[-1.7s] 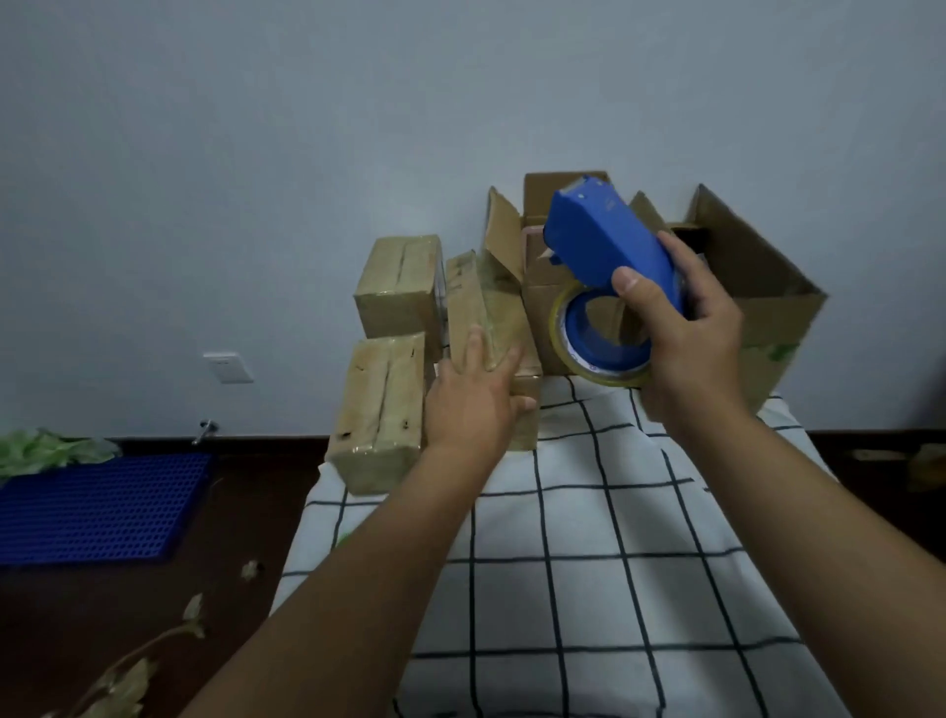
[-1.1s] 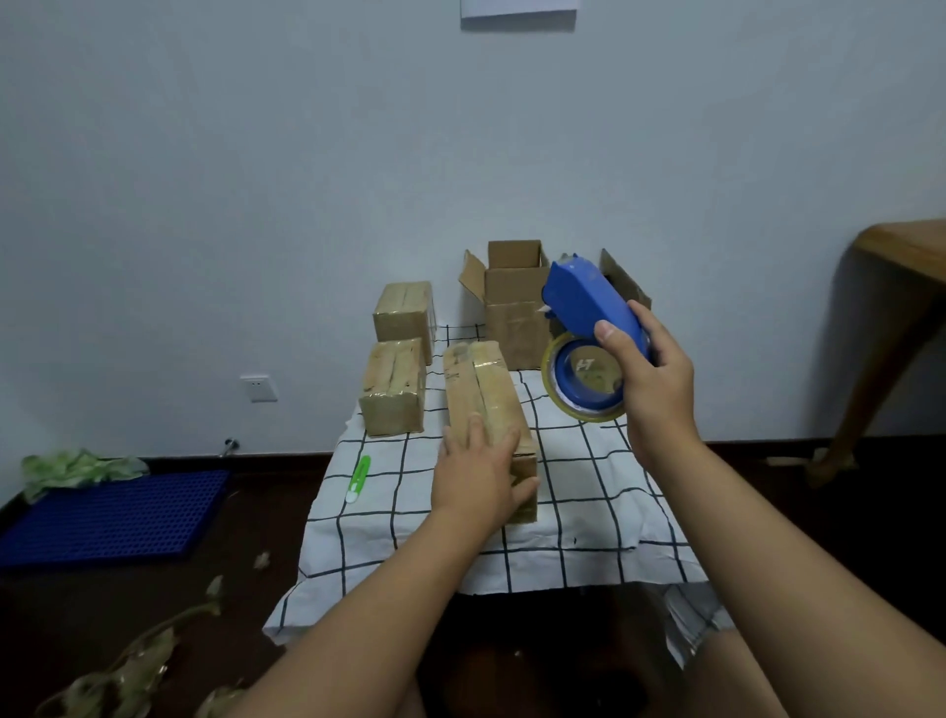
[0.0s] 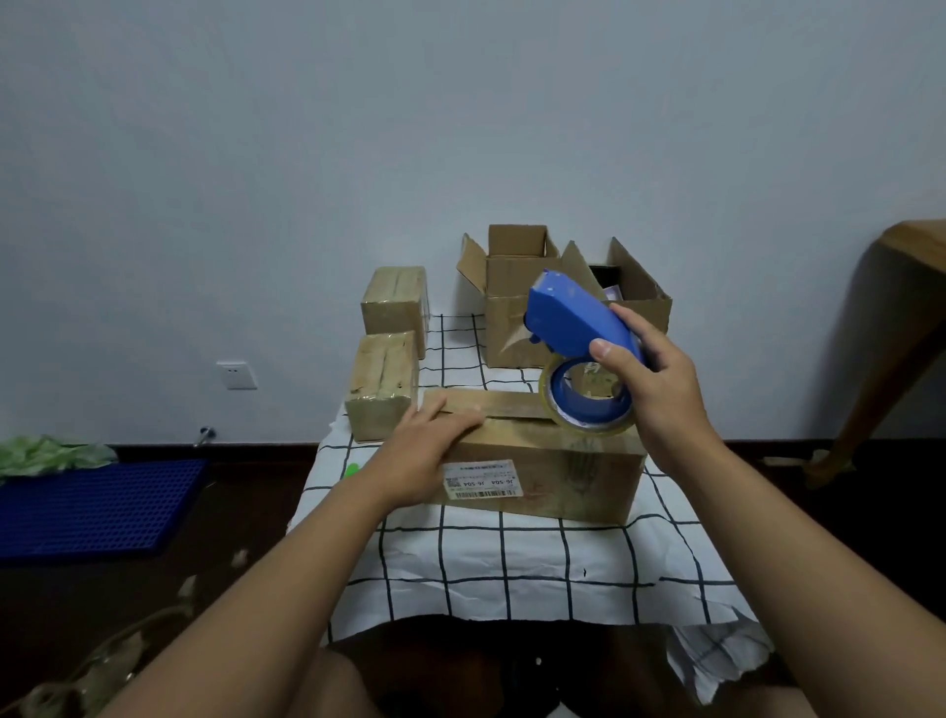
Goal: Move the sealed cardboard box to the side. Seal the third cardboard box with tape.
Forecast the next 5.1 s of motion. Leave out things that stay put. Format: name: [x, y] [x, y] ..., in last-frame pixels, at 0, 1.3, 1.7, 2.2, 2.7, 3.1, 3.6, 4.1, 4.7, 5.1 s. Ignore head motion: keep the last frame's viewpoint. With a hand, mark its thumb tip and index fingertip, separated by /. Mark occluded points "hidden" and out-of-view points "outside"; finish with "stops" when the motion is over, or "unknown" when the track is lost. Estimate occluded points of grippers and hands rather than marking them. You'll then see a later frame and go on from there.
blue tape dispenser with tape roll: [582, 349] [519, 363] [549, 365] [577, 382] [571, 390] [574, 391] stops
left hand: [461, 464]/[486, 413] [458, 345]/[458, 352] [441, 360]/[438, 371] [412, 384]/[413, 392] [411, 397]/[414, 404] [414, 398]/[413, 405] [419, 408]/[423, 416] [406, 389]/[417, 393] [541, 463]/[491, 375] [540, 457]/[506, 383]
right hand: [593, 341]/[606, 307] [526, 370]/[532, 325] [546, 369]/[547, 324] [563, 383]/[558, 337] [556, 390]/[552, 345] [563, 387]/[558, 345] [564, 386]/[560, 346] [559, 388]/[557, 348] [558, 390]/[557, 348] [568, 391]/[562, 347]

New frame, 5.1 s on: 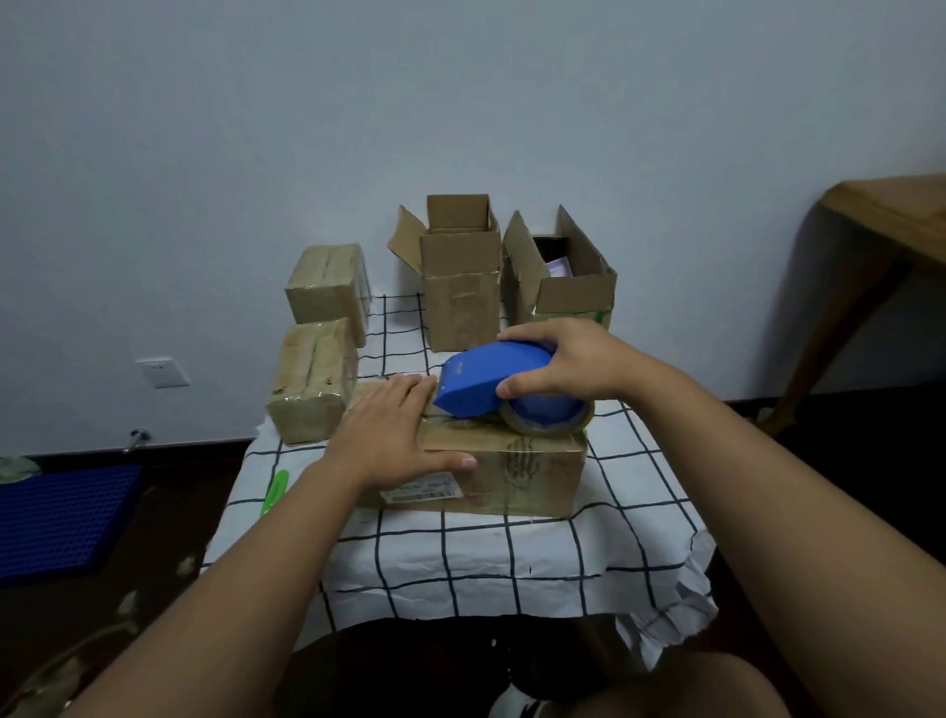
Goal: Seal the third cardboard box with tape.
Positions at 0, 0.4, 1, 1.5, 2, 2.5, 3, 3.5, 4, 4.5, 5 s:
long cardboard box with shipping label: [467, 449] [467, 450] [465, 448] [466, 446] [478, 448] [480, 447] [487, 447] [480, 445] [477, 448] stops
blue tape dispenser with tape roll: [513, 385] [581, 386] [581, 391] [621, 396] [661, 417] [657, 420] [680, 433] [662, 421] [663, 402] [666, 366] [559, 355]
left hand: [475, 457]/[440, 374] [474, 456]/[441, 372] [519, 458]/[477, 367] [540, 455]/[509, 373] [543, 457]/[515, 373] [615, 447]/[578, 367] [609, 438]/[580, 373] [585, 416]/[579, 374] [596, 425]/[575, 398] [594, 435]/[574, 405] [488, 453]/[441, 416]
right hand: [500, 385]/[496, 335] [568, 387]/[557, 339] [560, 389]/[552, 345] [616, 395]/[602, 350] [653, 418]/[642, 366] [656, 421]/[646, 372] [671, 436]/[659, 385] [636, 429]/[628, 388] [652, 401]/[672, 360] [669, 357]/[685, 354] [560, 353]/[575, 328]

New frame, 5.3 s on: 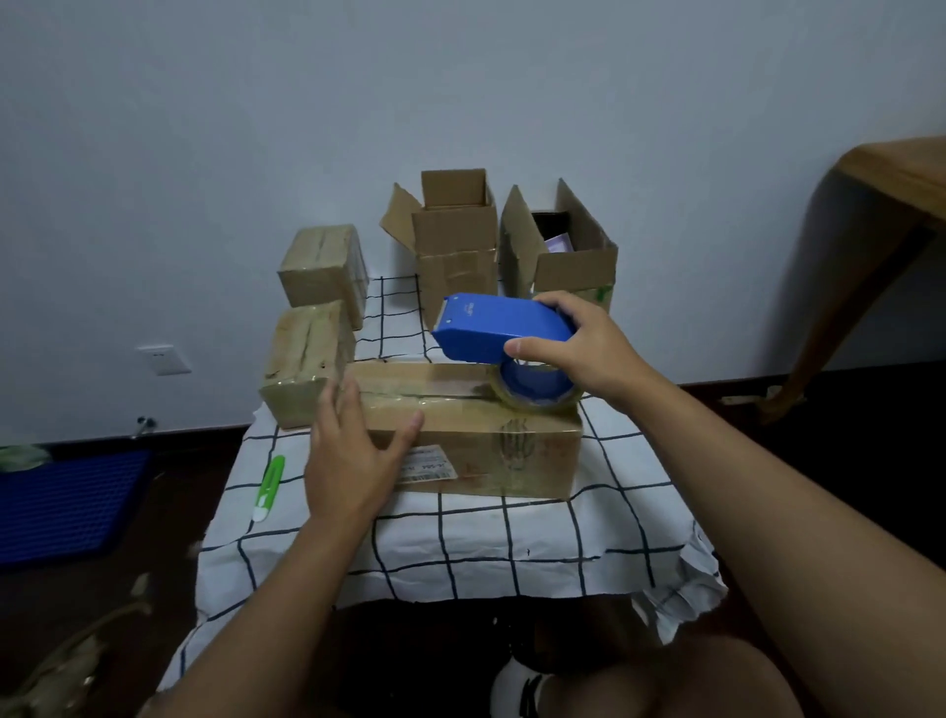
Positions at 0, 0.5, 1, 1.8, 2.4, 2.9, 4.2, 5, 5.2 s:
long cardboard box with shipping label: [458, 429] [458, 436] [458, 429] [457, 424] [456, 423] [460, 421] [474, 439] [474, 407] [477, 406]
blue tape dispenser with tape roll: [511, 343] [398, 345] [379, 342] [340, 346] [484, 341] [344, 343] [472, 359] [560, 343] [568, 348]
left hand: [416, 410]/[349, 374] [423, 432]/[347, 379] [418, 434]/[343, 379] [419, 432]/[344, 391] [419, 433]/[346, 383] [380, 442]/[335, 379] [461, 476]/[455, 443] [483, 454]/[472, 441] [496, 448]/[484, 438]
right hand: [500, 345]/[515, 315] [393, 347]/[407, 318] [388, 343]/[401, 314] [342, 350]/[361, 318] [474, 337]/[488, 307] [336, 340]/[354, 315] [468, 357]/[492, 333] [568, 332]/[588, 316] [576, 341]/[596, 325]

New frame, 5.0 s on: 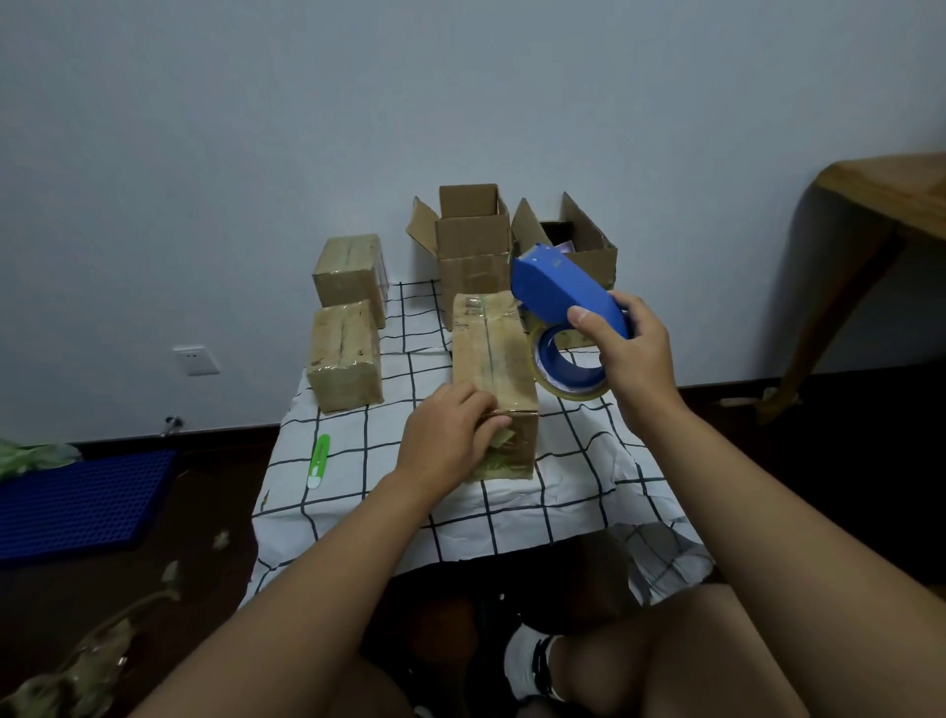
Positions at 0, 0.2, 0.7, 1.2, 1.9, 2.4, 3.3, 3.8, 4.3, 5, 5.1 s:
blue tape dispenser with tape roll: [569, 318] [576, 324] [584, 344] [565, 338] [562, 378] [582, 384] [642, 381] [648, 380] [636, 379] stops
left hand: [504, 417]/[494, 408] [515, 414]/[504, 406] [517, 416]/[495, 404] [496, 410]/[497, 385] [477, 375]/[485, 377] [485, 380]/[486, 389] [458, 392]/[454, 399] [459, 396]/[462, 404] [453, 406]/[455, 416] [450, 411]/[459, 410] [450, 406]/[450, 401]
right hand: [576, 308]/[592, 297] [582, 316]/[599, 305] [593, 338]/[607, 325] [579, 329]/[578, 313] [576, 378]/[564, 341] [581, 392]/[578, 346] [635, 388]/[633, 345] [634, 390]/[635, 344] [621, 392]/[618, 344] stops

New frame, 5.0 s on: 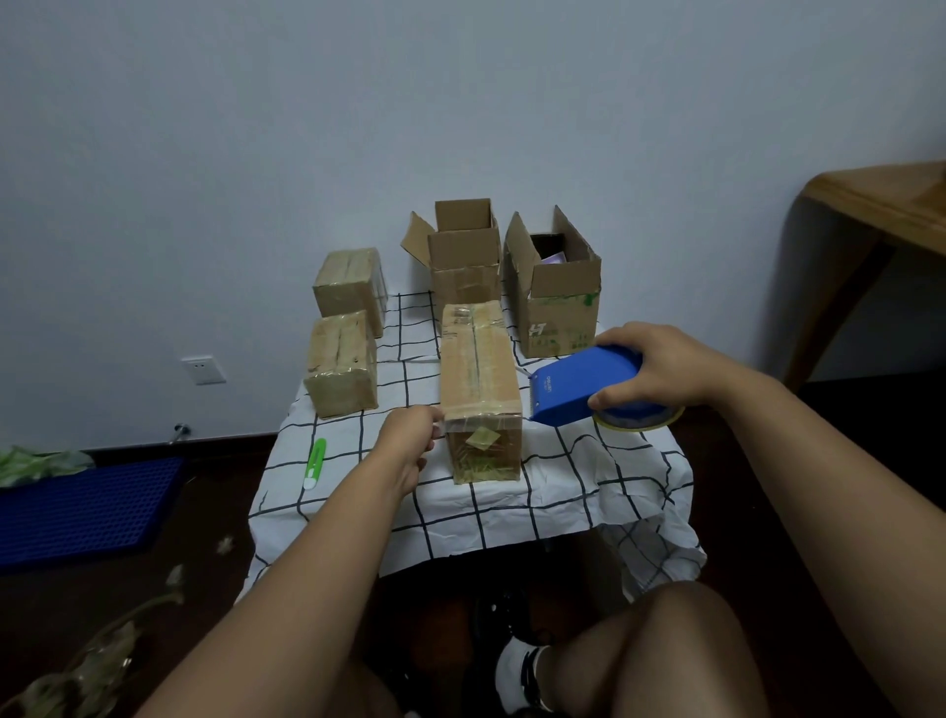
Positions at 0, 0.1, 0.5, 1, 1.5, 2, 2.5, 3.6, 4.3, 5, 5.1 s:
blue tape dispenser with tape roll: [603, 386] [604, 389] [605, 393] [594, 396] [574, 374] [552, 341] [513, 335] [500, 343] stops
left hand: [435, 414]/[444, 413] [435, 410]/[435, 405] [505, 437]/[511, 412] [504, 443]/[511, 411] [510, 450]/[515, 408] [507, 454]/[516, 427] [506, 436]/[508, 413] [454, 421]/[456, 415] [452, 426]/[454, 413] [444, 426]/[442, 421] [446, 426]/[439, 418]
right hand: [589, 398]/[588, 352] [590, 401]/[589, 353] [588, 405]/[587, 361] [577, 412]/[578, 373] [566, 391]/[582, 347] [541, 335]/[569, 317] [511, 329]/[531, 311] [494, 338]/[518, 313] stops

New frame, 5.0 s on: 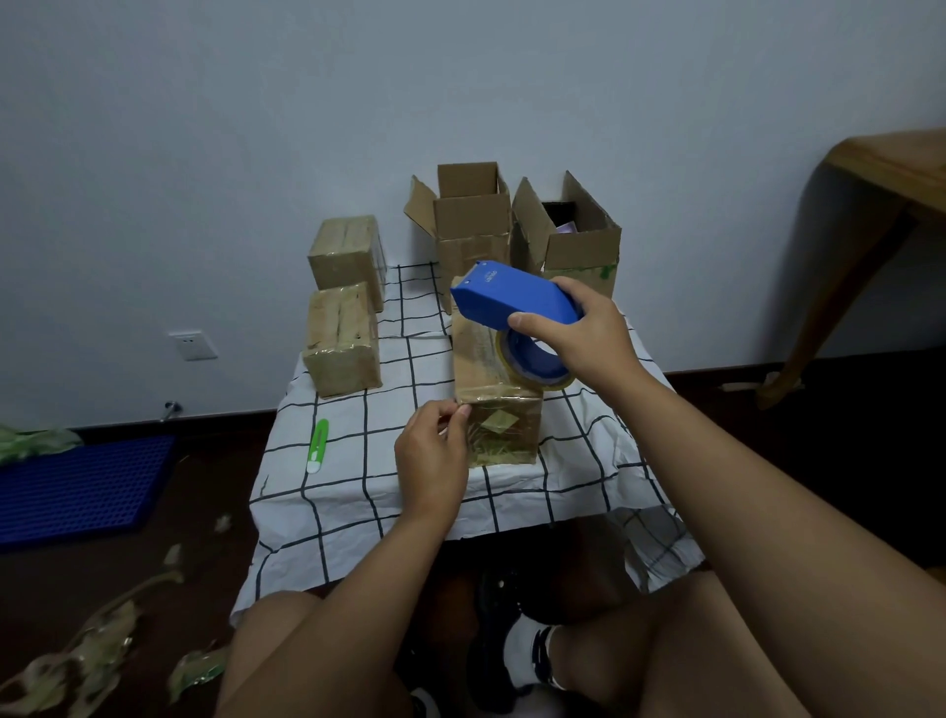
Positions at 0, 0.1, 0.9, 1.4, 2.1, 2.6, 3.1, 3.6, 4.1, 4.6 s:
long cardboard box with shipping label: [495, 370] [495, 369] [495, 371] [497, 370] [505, 365] [502, 362] [493, 360] [466, 378] [468, 380] [508, 411]
blue tape dispenser with tape roll: [520, 320] [520, 321] [515, 320] [520, 318] [574, 311] [585, 317] [592, 306] [599, 282] [586, 269] [600, 279]
left hand: [459, 408]/[457, 402] [461, 407]/[454, 399] [462, 408]/[456, 409] [506, 405]/[494, 403] [525, 404]/[520, 385] [541, 396]/[539, 387] [547, 398]/[525, 382] [475, 422]/[476, 382] [490, 386]/[449, 328] [462, 398]/[509, 348]
right hand: [515, 314]/[542, 285] [516, 313]/[542, 284] [508, 317]/[536, 284] [516, 312]/[541, 285] [571, 309]/[591, 294] [583, 313]/[603, 299] [593, 297]/[609, 284] [598, 272]/[618, 257] [583, 261]/[607, 244] [601, 271]/[626, 253]

